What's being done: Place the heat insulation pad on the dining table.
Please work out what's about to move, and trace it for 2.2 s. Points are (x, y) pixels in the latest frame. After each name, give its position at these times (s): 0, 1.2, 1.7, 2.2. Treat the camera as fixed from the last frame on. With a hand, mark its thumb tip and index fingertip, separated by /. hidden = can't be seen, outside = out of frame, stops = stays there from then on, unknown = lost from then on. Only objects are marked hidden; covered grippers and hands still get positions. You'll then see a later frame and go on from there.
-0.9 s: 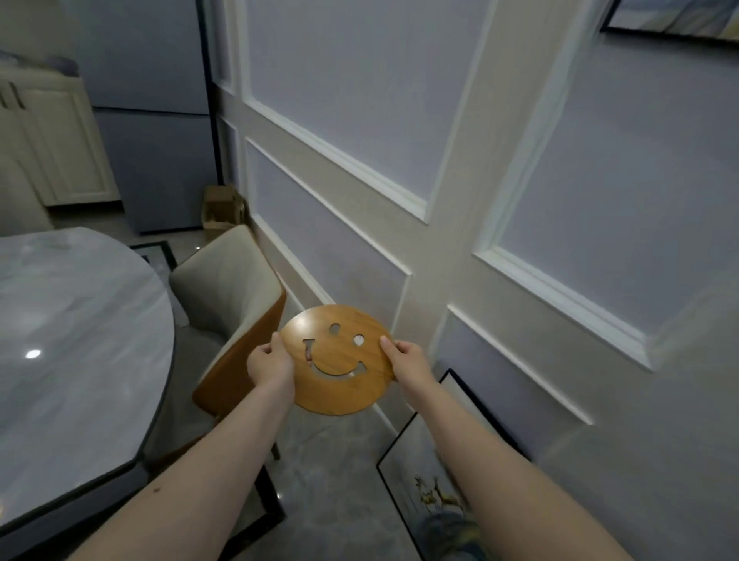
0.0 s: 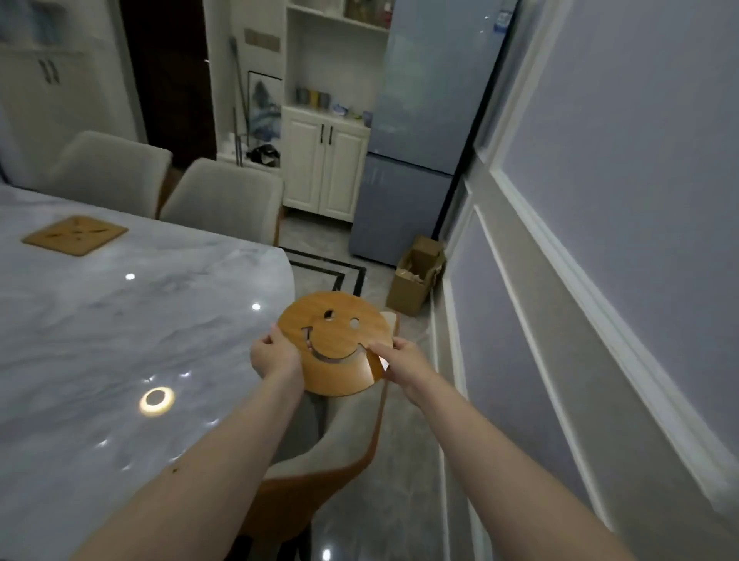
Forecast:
round wooden smiley-face trivet: (335, 342) (214, 344) (208, 351) (209, 354)
left hand: (268, 331)/(284, 339) (189, 381)/(183, 388) (189, 386)/(184, 385) (195, 388)/(187, 386)
right hand: (369, 343)/(369, 343) (239, 325)/(230, 313) (227, 341)/(221, 325) (226, 329)/(222, 321)

